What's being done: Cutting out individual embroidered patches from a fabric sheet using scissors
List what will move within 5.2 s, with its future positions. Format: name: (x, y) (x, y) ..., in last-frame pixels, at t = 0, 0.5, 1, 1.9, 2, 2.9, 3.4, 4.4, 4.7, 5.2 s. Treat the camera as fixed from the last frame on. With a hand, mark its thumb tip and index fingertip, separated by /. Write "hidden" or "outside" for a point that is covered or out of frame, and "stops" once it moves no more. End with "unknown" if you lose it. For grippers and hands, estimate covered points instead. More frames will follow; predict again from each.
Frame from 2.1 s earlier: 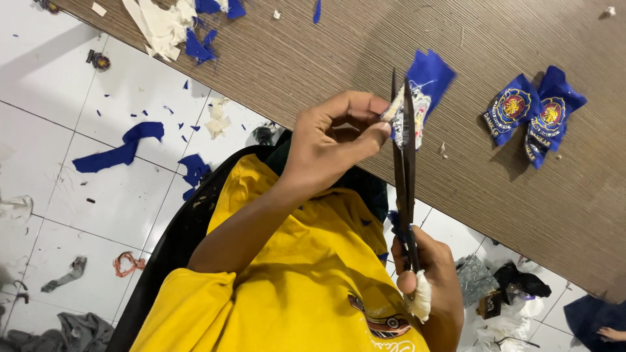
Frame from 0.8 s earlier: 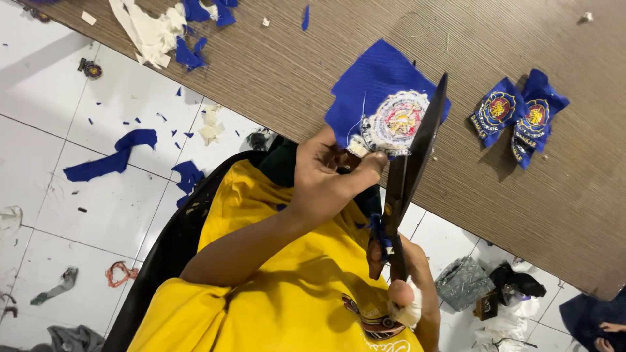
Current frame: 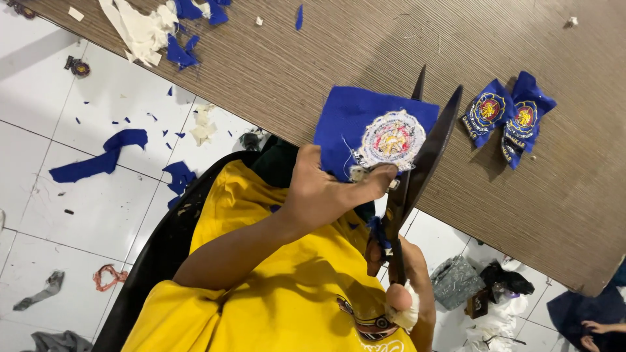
blue fabric piece with embroidered patch: (376, 132) (377, 130) (377, 144) (389, 163) (389, 163) (381, 153) (380, 155) (377, 155) (379, 164) (385, 171)
left hand: (395, 172)/(387, 151) (396, 171)/(389, 156) (388, 160)/(379, 135) (403, 167)/(381, 157) (403, 167)/(381, 158) (403, 165)/(374, 167) (404, 166)/(384, 158) (401, 163)/(373, 170) (404, 169)/(385, 171) (409, 169)/(398, 169)
right hand: (405, 291)/(371, 264) (404, 292)/(374, 260) (406, 295)/(385, 274) (396, 284)/(376, 261) (395, 284)/(376, 260) (403, 293)/(384, 272) (399, 296)/(377, 266) (398, 292)/(380, 260) (395, 288)/(374, 259) (377, 274)/(370, 246)

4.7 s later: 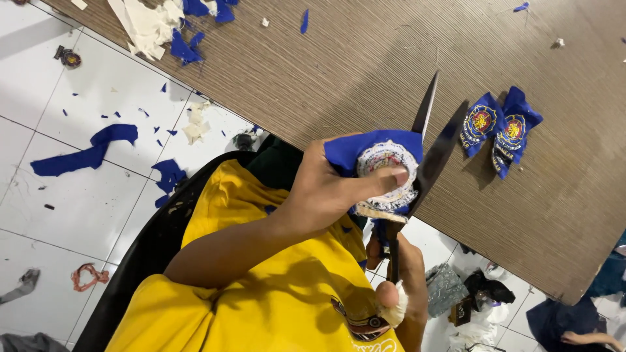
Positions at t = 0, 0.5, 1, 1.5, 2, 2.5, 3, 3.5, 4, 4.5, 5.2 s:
large black tailor's scissors: (400, 215) (399, 211) (402, 213) (411, 216) (408, 235) (414, 232) (415, 231) (410, 230) (406, 217) (407, 219) (407, 226)
blue fabric piece with embroidered patch: (381, 168) (387, 175) (392, 179) (378, 157) (374, 150) (380, 161) (381, 162) (378, 160) (384, 167) (381, 172) (378, 173)
left hand: (406, 174)/(387, 175) (411, 175)/(399, 174) (415, 178)/(405, 173) (402, 173)/(388, 145) (391, 150)/(356, 167) (399, 165)/(363, 173) (398, 168)/(375, 177) (395, 166)/(371, 175) (402, 169)/(372, 182) (399, 174)/(366, 187) (382, 188)/(380, 186)
right hand: (393, 290)/(370, 262) (375, 277)/(366, 249) (378, 284)/(364, 253) (413, 298)/(376, 250) (424, 313)/(391, 255) (439, 315)/(393, 280) (438, 313)/(392, 278) (425, 308)/(387, 276) (414, 297)/(377, 261) (413, 300)/(383, 272) (421, 312)/(383, 273)

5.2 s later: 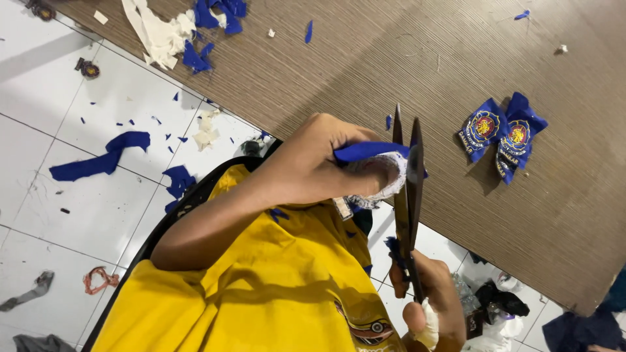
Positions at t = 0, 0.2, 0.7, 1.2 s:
blue fabric piece with embroidered patch: (376, 171) (386, 180) (379, 185) (370, 182)
left hand: (379, 186)/(378, 184) (398, 187)/(390, 183) (398, 193)/(379, 195) (380, 202)/(371, 201)
right hand: (418, 308)/(383, 273) (413, 300)/(388, 247) (407, 296)/(382, 248) (404, 310)/(384, 280)

